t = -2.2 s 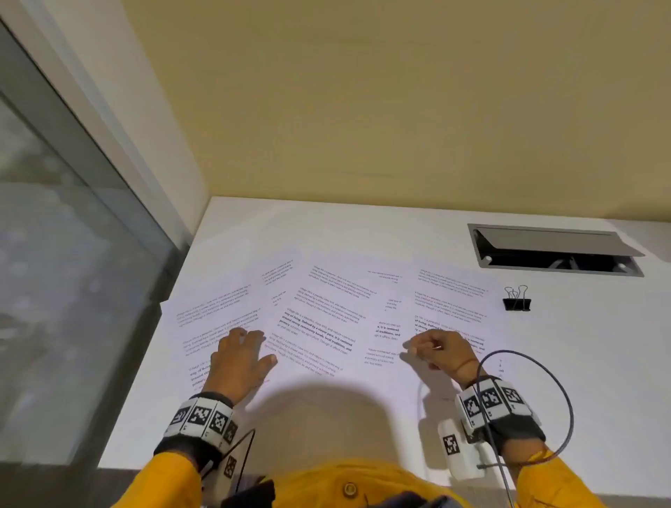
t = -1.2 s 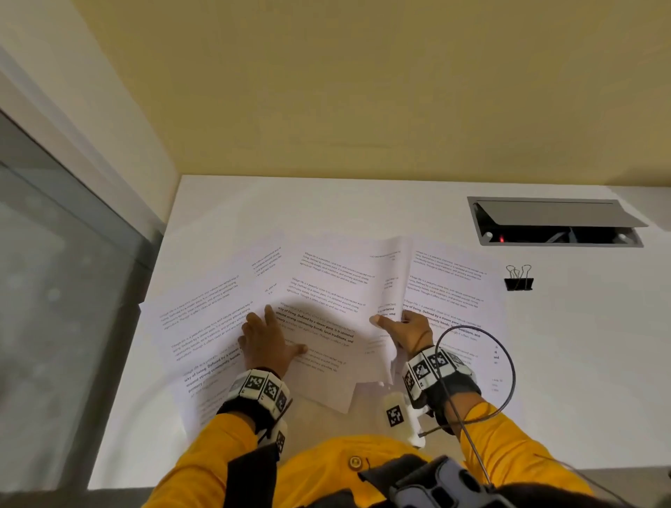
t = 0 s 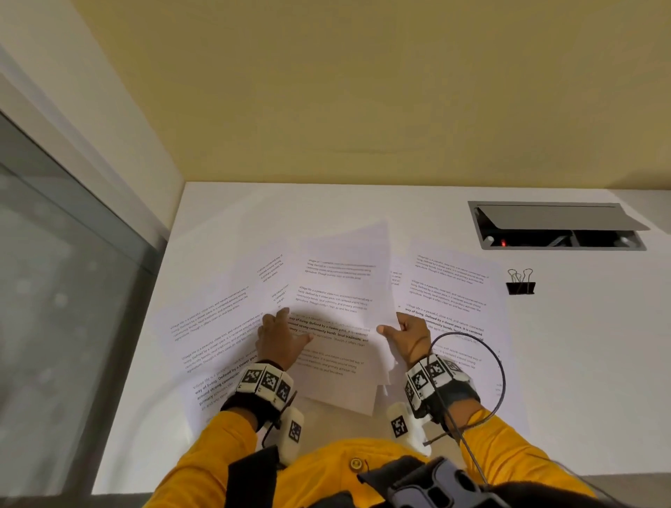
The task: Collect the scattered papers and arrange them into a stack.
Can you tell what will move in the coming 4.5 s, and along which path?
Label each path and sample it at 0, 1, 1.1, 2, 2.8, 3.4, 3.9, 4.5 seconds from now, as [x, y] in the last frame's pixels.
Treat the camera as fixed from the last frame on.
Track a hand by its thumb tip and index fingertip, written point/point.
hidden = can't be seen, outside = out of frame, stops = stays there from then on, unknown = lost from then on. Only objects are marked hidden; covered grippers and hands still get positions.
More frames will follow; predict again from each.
stack of printed papers: [335, 317] [344, 321] [339, 324] [354, 323] [375, 314] [378, 313] [372, 322] [360, 316]
left hand: [313, 334]/[286, 309] [301, 311]/[299, 306] [295, 314]/[292, 313] [302, 312]/[287, 308] [250, 343]/[234, 337] [240, 355]/[193, 363] [243, 334]/[238, 343] [229, 321]/[228, 322]
right hand: [378, 328]/[380, 329] [459, 347]/[516, 351] [459, 348]/[526, 350] [445, 334]/[445, 325] [418, 320]/[421, 324] [422, 317]/[424, 314] [426, 321]/[427, 318] [420, 315]/[423, 314]

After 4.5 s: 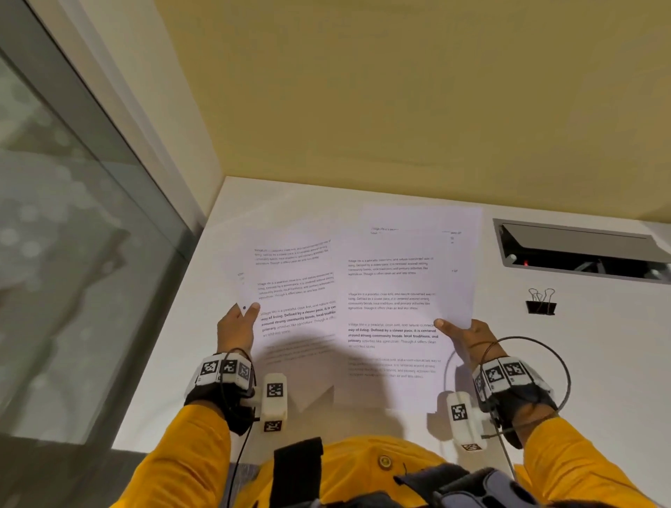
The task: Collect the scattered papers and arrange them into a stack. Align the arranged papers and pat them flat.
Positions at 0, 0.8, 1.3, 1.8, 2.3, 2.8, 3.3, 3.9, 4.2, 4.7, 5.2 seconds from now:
stack of printed papers: [377, 314] [366, 308] [366, 303] [375, 305] [385, 279] [395, 281] [390, 276] [389, 291] [398, 294] [425, 338] [435, 312]
left hand: [254, 305]/[252, 306] [292, 298]/[290, 292] [313, 298]/[311, 292] [331, 304]/[334, 284] [335, 292]/[332, 256] [350, 289]/[336, 259] [355, 297]/[342, 267] [350, 309]/[336, 273] [354, 303]/[351, 283] [382, 341]/[380, 309] [404, 304]/[395, 284]
right hand: [437, 321]/[440, 321] [439, 320]/[442, 324] [417, 307]/[418, 314] [408, 317]/[416, 302] [421, 310]/[419, 288] [427, 299]/[438, 276] [423, 299]/[435, 276] [422, 315]/[432, 288] [442, 311]/[444, 297] [457, 354]/[466, 343] [475, 310]/[475, 310]

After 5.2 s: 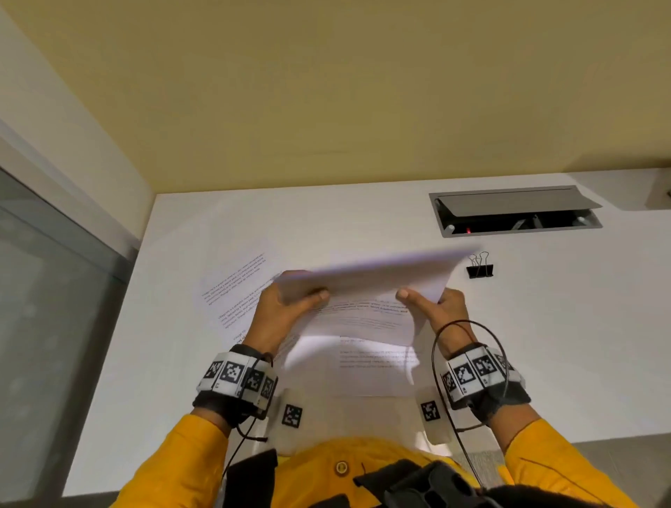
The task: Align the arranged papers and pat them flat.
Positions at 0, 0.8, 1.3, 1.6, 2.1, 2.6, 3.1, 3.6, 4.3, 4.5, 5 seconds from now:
stack of printed papers: [362, 296] [371, 321] [361, 315] [325, 299] [297, 305] [291, 276] [320, 253] [322, 257] [312, 278] [317, 284] [325, 297]
left hand: [327, 295]/[318, 276] [340, 320]/[338, 309] [236, 328]/[193, 335] [255, 325]/[234, 310] [281, 310]/[250, 295] [263, 285]/[244, 271] [274, 265]/[276, 252] [257, 227]/[233, 182] [243, 276]/[245, 271] [249, 282]/[251, 280] [267, 307]/[264, 297]
right hand: [399, 287]/[404, 287] [400, 311]/[420, 307] [394, 301]/[396, 292] [359, 283]/[360, 274] [321, 285]/[337, 276] [332, 265]/[329, 252] [354, 256]/[357, 239] [355, 248]/[359, 242] [399, 269]/[403, 264] [393, 274]/[394, 258] [381, 298]/[383, 284]

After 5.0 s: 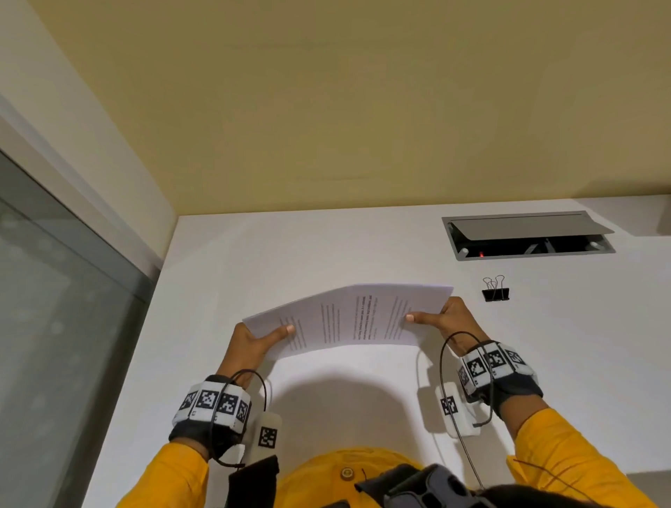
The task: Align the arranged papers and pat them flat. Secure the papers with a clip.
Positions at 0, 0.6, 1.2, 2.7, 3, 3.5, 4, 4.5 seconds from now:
stack of printed papers: [348, 317] [353, 316] [350, 302] [363, 291] [368, 295] [378, 305] [384, 306] [390, 299]
black binder clip: [496, 293] [496, 293] [496, 293] [496, 293] [496, 293] [496, 293] [493, 298] [481, 279]
left hand: [291, 326]/[287, 316] [292, 323]/[291, 310] [307, 270]/[329, 263] [295, 305]/[301, 293] [302, 294]/[301, 281] [328, 280]/[330, 268] [332, 274]/[328, 263] [343, 268]/[338, 255]
right hand: [405, 319]/[405, 305] [415, 316]/[412, 301] [386, 299]/[380, 284] [397, 305]/[398, 292] [404, 307]/[402, 297] [432, 308]/[429, 291] [503, 285]/[498, 283] [489, 277]/[496, 262]

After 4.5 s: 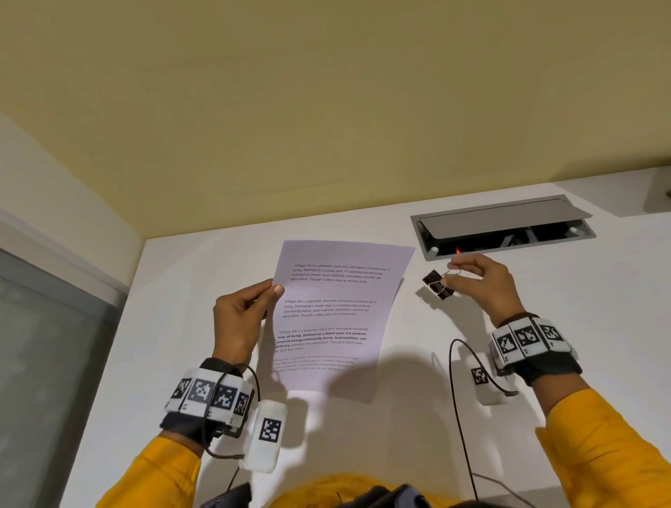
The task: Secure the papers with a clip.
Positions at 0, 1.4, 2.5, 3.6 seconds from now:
stack of printed papers: [333, 316] [314, 340] [280, 319] [205, 300]
black binder clip: [438, 284] [281, 264] [196, 236] [162, 247]
left hand: [279, 289]/[276, 275] [265, 307]/[266, 289] [201, 302]/[202, 288] [157, 368]/[155, 351]
right hand: [443, 282]/[451, 265] [296, 254]/[294, 217] [349, 354]/[344, 347] [248, 315]/[246, 319]

